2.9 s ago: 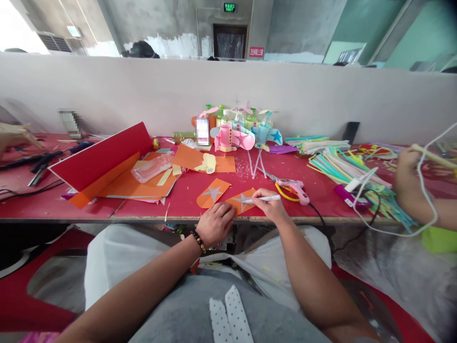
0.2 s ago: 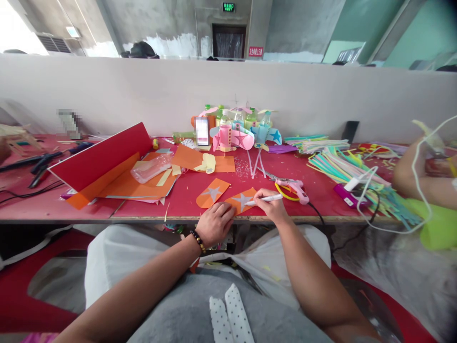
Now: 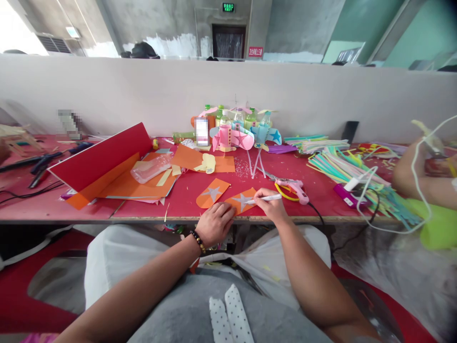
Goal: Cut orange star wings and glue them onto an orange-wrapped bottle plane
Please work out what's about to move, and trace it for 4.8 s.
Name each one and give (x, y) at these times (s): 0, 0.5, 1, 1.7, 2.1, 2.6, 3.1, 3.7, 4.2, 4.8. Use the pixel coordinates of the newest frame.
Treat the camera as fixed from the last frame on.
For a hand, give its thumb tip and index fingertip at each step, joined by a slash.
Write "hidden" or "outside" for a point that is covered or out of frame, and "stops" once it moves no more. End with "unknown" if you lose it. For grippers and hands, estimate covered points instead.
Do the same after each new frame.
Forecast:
right hand: (255, 199)/(257, 203) (255, 199)/(256, 203) (256, 199)/(257, 204) (256, 199)/(258, 203) (254, 202)/(255, 206) (255, 199)/(255, 203) (258, 196)/(260, 200) (258, 198)/(259, 202) (259, 196)/(260, 201) (263, 192)/(263, 196)

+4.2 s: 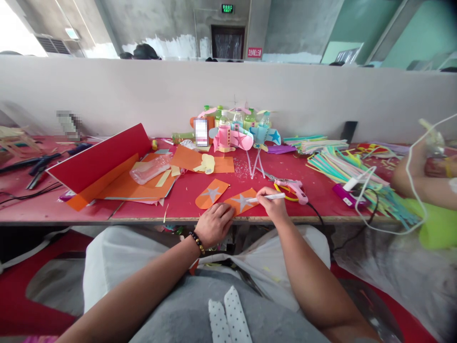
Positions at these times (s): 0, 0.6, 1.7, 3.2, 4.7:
white marker pen: (266, 197) (269, 195) (270, 194) (251, 213) (257, 208)
orange paper wing with star: (243, 201) (241, 201) (239, 198) (232, 197) (232, 199)
left hand: (232, 220)/(236, 211) (230, 221)/(236, 211) (231, 222)/(239, 212) (217, 225)/(223, 212) (218, 228)/(225, 212)
right hand: (259, 197)/(259, 201) (262, 192)/(262, 196) (263, 189)/(262, 193) (245, 214)/(239, 206) (251, 208)/(247, 198)

